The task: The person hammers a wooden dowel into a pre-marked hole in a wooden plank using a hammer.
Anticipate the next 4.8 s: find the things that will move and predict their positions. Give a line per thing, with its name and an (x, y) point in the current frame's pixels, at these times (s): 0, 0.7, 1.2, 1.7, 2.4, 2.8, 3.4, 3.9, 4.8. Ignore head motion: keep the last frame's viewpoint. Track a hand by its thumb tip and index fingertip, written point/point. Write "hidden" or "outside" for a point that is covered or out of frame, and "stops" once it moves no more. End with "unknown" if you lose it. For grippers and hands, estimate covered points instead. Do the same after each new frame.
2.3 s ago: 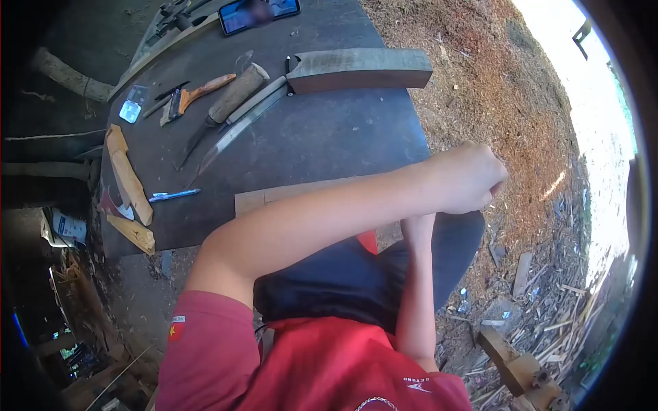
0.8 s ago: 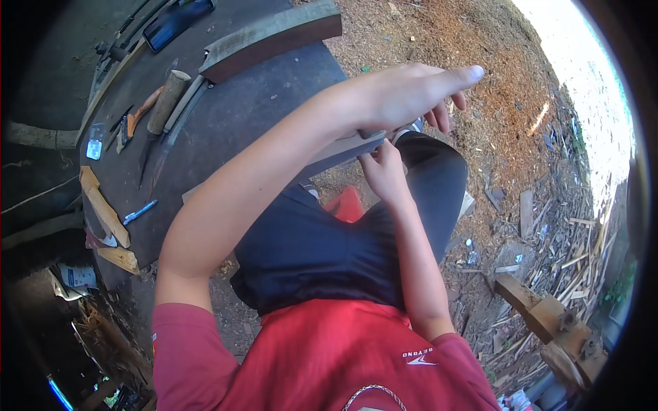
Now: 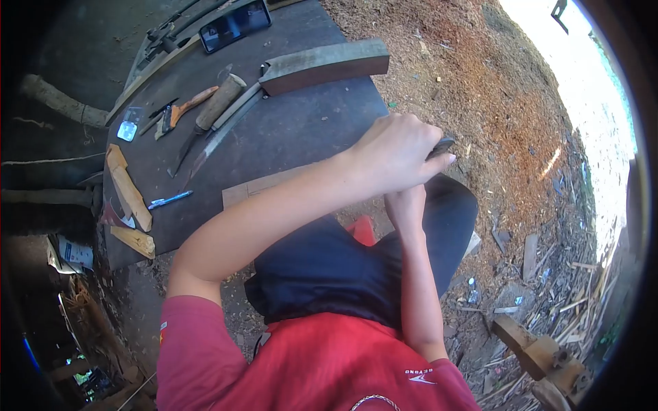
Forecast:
metal clamp: (442, 147) (447, 152) (436, 156) (437, 157) (433, 157) (435, 155) (436, 155) (418, 150) (426, 152)
light wooden plank with pen markings: (296, 176) (296, 176) hidden hidden (323, 173) (316, 176) (317, 181) (313, 184) (312, 184)
left hand: (447, 162)/(422, 149) (441, 163)/(426, 154) (420, 175)/(427, 152) (419, 173)/(433, 144) (337, 203)/(307, 154) (334, 204)/(296, 162) (334, 206)/(303, 167) (341, 194)/(336, 141) (344, 197)/(336, 140)
right hand: (388, 170)/(396, 162) (387, 176)/(396, 165) (388, 177)/(394, 168) (388, 176)/(395, 163) (388, 177)/(393, 168) (388, 177)/(393, 168) (419, 191)/(435, 161) (392, 161)/(413, 144) (444, 145)/(455, 121)

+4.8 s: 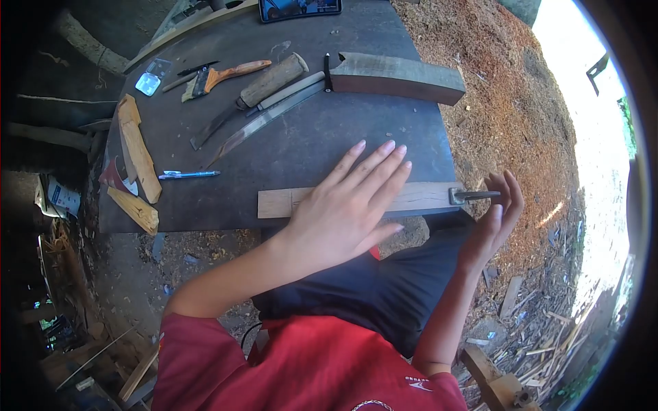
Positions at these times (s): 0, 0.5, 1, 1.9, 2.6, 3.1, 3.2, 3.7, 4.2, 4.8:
left hand: (395, 222)/(405, 164) (498, 227)/(494, 194) (496, 210)/(472, 200) (494, 203)/(470, 201) (495, 205)/(470, 201) (489, 207)/(469, 201) (488, 207)/(469, 201) (488, 208)/(470, 202) (490, 210)/(471, 202) (474, 210)/(470, 202)
right hand: (496, 198)/(507, 176) (441, 210)/(439, 193) (416, 216)/(425, 204) (403, 214)/(417, 199) (411, 214)/(422, 197) (418, 206)/(416, 190) (418, 205)/(416, 190) (426, 202)/(418, 187) (435, 192)/(420, 176) (423, 199)/(411, 181)

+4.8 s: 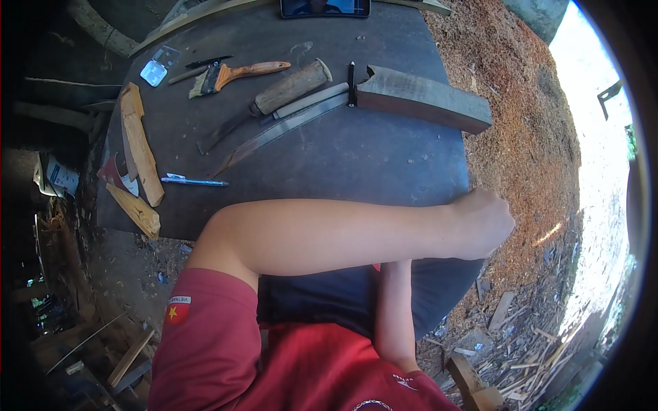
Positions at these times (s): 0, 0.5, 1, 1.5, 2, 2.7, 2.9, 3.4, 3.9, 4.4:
left hand: (482, 241)/(479, 233) (487, 240)/(479, 232) (494, 246)/(480, 233) (495, 245)/(481, 231) (491, 242)/(481, 232) (498, 242)/(482, 228) (500, 244)/(498, 220) (474, 284)/(494, 256) (364, 227)/(473, 202) (470, 286)/(512, 309)
right hand: (431, 219)/(420, 198) (439, 213)/(423, 193) (439, 207)/(419, 187) (444, 209)/(422, 194) (436, 216)/(418, 203) (463, 283)/(475, 290) (374, 345)/(415, 334) (148, 335)/(128, 306) (308, 344)/(302, 236) (527, 225)/(551, 195)

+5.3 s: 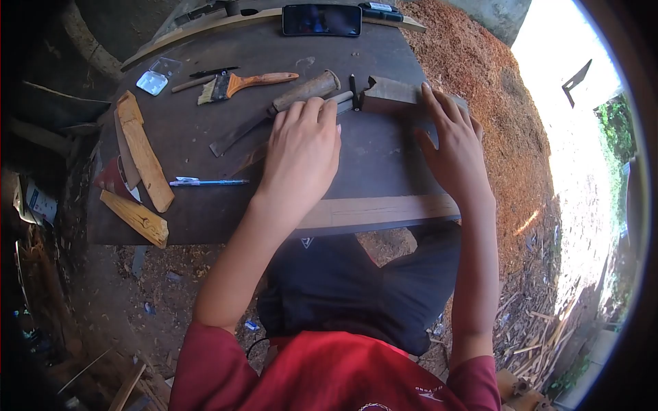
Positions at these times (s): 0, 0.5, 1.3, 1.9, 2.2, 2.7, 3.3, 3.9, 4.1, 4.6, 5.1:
dark rectangular wooden block: (413, 100) (414, 99) (449, 93) (532, 237) (510, 248) (499, 246) (497, 246) (497, 246) (498, 245) (512, 243) (532, 245)
narrow chisel with slim wooden handle: (321, 105) (320, 114) (371, 166) (448, 232) (444, 226) (443, 222) (445, 220) (446, 219) (447, 217) (447, 213) (448, 210)
left hand: (337, 130)/(329, 103) (320, 125)/(326, 102) (395, 183)/(401, 171) (472, 250)/(478, 233) (459, 239)/(470, 220) (469, 233)/(466, 223) (473, 231)/(468, 221) (470, 225)/(465, 219) (471, 224)/(465, 216) (476, 218)/(465, 212) (480, 215)/(466, 210)
right hand: (423, 129)/(428, 88) (431, 122)/(428, 85) (467, 120)/(482, 93) (533, 256)/(521, 230) (512, 265)/(505, 244) (500, 261)/(496, 240) (497, 261)/(494, 241) (497, 262)/(495, 240) (498, 263)/(494, 240) (507, 267)/(506, 241) (540, 273)/(530, 246)

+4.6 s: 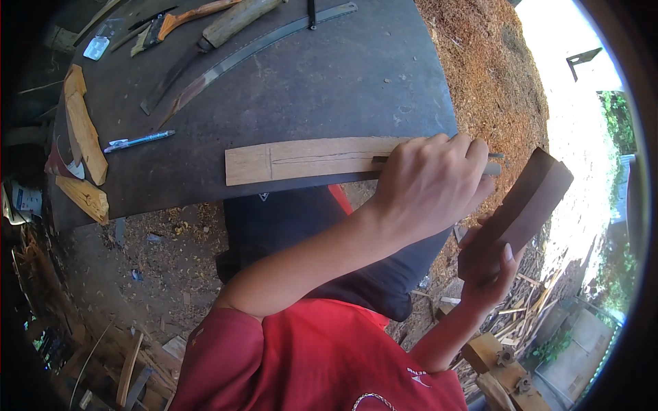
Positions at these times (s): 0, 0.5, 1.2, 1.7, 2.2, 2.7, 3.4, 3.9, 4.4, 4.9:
dark rectangular wooden block: (517, 214) (541, 220) (545, 221) (499, 215) (503, 213) (532, 212) (547, 231) (495, 205) (511, 203) (543, 207)
narrow chisel with slim wooden handle: (438, 164) (439, 160) (443, 162) (434, 160) (436, 160) (433, 156) (432, 158) (426, 156) (424, 152) (421, 150)
left hand: (477, 176)/(462, 166) (483, 173)/(464, 165) (483, 174)/(468, 161) (470, 166)/(461, 156) (469, 169)/(459, 158) (465, 162)/(455, 152) (469, 166)/(456, 155) (459, 159)/(449, 149) (458, 157)/(446, 145) (454, 153)/(441, 144)
right hand: (511, 248)/(510, 209) (547, 260)/(538, 221) (544, 256)/(538, 219) (498, 255)/(498, 216) (500, 255)/(503, 214) (533, 247)/(525, 210) (546, 266)/(537, 219) (505, 246)/(497, 205) (520, 244)/(513, 202) (551, 249)/(539, 205)

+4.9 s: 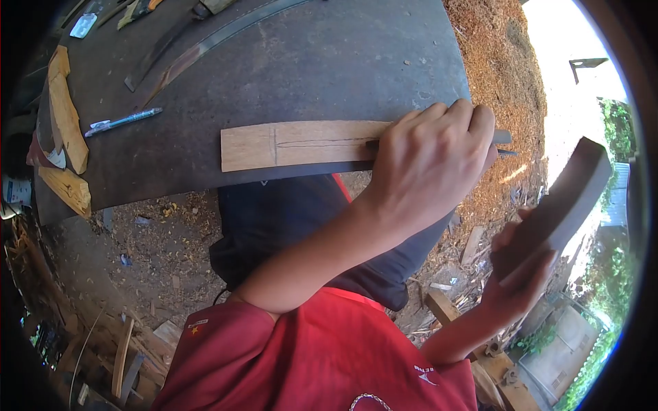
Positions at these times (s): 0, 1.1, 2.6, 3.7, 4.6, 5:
dark rectangular wooden block: (553, 212) (577, 245) (496, 209) (500, 208) (488, 196) (487, 200)
narrow chisel with slim wooden handle: (440, 141) (437, 139) (428, 142) (418, 143) (407, 128) (405, 139)
left hand: (474, 147)/(465, 138) (476, 146)/(462, 136) (465, 155)/(453, 138) (460, 151)/(445, 141) (457, 132)/(438, 122) (449, 149)/(434, 134)
right hand: (559, 255)/(548, 208) (576, 271)/(579, 228) (509, 268)/(510, 203) (513, 267)/(522, 207) (509, 254)/(523, 185) (485, 264)/(511, 190)

